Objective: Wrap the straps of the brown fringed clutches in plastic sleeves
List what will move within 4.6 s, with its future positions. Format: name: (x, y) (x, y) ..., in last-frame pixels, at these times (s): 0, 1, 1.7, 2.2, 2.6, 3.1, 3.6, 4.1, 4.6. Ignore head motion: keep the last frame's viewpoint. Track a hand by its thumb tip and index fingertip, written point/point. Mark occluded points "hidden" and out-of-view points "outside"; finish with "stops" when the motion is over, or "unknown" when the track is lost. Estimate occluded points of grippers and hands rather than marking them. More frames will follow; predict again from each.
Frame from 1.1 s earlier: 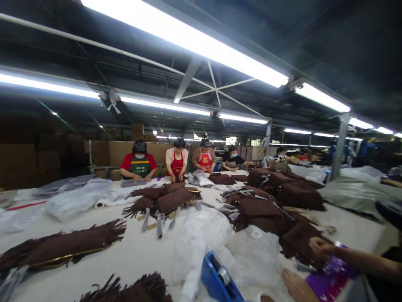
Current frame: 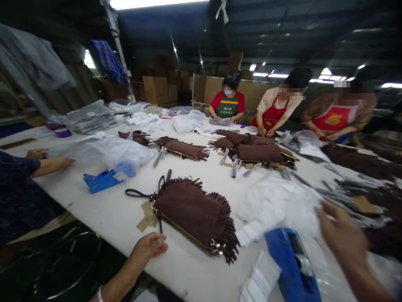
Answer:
brown fringed clutch: (188, 213) (186, 216) (187, 222) (185, 223) (185, 228) (187, 227) stops
clear plastic sleeve: hidden hidden hidden hidden hidden hidden (262, 295) (265, 297) (267, 286)
left hand: (168, 238)/(167, 239) (149, 214)/(155, 209) (127, 250)/(131, 244) (158, 253)/(161, 247) (158, 257)/(156, 268) unknown
right hand: (287, 217)/(278, 206) (203, 222)/(199, 213) (211, 243)/(197, 231) (208, 239)/(198, 228) (204, 247)/(198, 230) (261, 288)/(262, 294) outside (273, 296)/outside outside

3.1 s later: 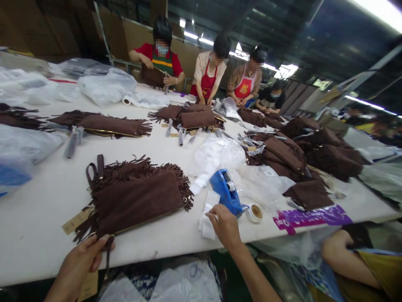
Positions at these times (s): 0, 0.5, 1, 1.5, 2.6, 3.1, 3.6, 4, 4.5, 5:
clear plastic sleeve: hidden (210, 216) (211, 216) (212, 209) (136, 265) (82, 289) (96, 269) (89, 274) (75, 296) (73, 296)
right hand: (208, 212)/(209, 215) (214, 218)/(214, 221) (215, 212)/(217, 220) (214, 228)/(210, 230) (140, 251)/(149, 256) (96, 260)/(102, 261) (96, 258)/(103, 256) (95, 252)/(104, 262) (81, 262)/(99, 263) (79, 265)/(96, 265)

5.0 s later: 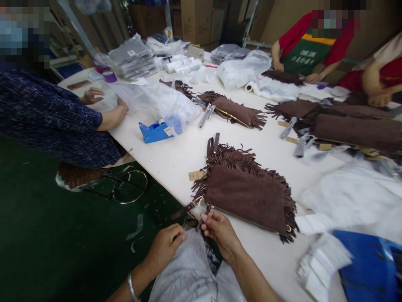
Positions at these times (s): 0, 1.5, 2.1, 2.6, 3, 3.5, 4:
clear plastic sleeve: (193, 230) (205, 228) (210, 227) (215, 229) (214, 223) stops
left hand: (186, 236)/(187, 242) (207, 213)/(207, 220) (211, 205)/(210, 210) (216, 206)/(214, 213) (211, 206)/(211, 211) (216, 207)/(213, 213) (216, 209)/(213, 212)
right hand: (203, 215)/(207, 223) (212, 217)/(213, 226) (218, 220)/(218, 228) (223, 219)/(223, 229) (221, 213)/(219, 222) (221, 212)/(218, 220) (222, 213)/(218, 215)

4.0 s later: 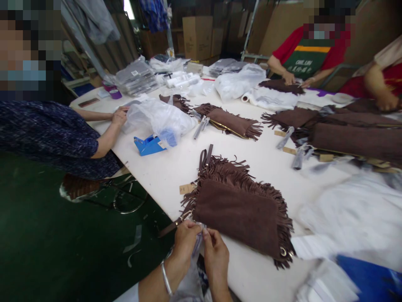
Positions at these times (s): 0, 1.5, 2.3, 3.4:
right hand: (207, 232)/(204, 233) (205, 231)/(203, 230) (206, 231)/(204, 231) (202, 246)/(199, 233)

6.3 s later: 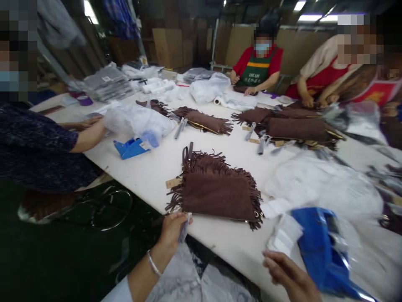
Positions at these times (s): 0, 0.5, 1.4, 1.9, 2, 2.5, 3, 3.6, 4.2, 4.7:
clear plastic sleeve: (185, 230) (185, 230) (185, 232) (186, 231) (186, 231) (188, 231) (187, 232) (189, 233) (192, 237) (193, 239)
left hand: (192, 216)/(191, 218) (190, 217)/(189, 218) (191, 216)/(190, 217) (189, 213)/(190, 217) (189, 213)/(190, 217) (189, 216)/(190, 218) (191, 218)/(190, 220) (191, 220)/(189, 224) (191, 223)/(190, 225) (191, 224)/(191, 226)

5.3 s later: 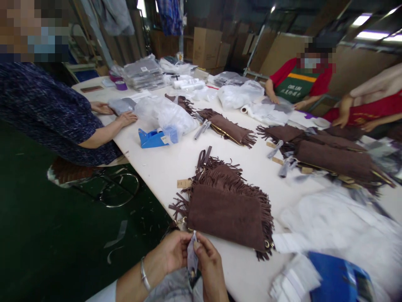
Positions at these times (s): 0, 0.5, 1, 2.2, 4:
clear plastic sleeve: (192, 253) (189, 257) (189, 261) (198, 257) (200, 233)
right hand: (195, 244)/(193, 234) (194, 245)/(193, 234) (190, 247)/(194, 240) (193, 250)/(191, 241) (283, 244)/(288, 243)

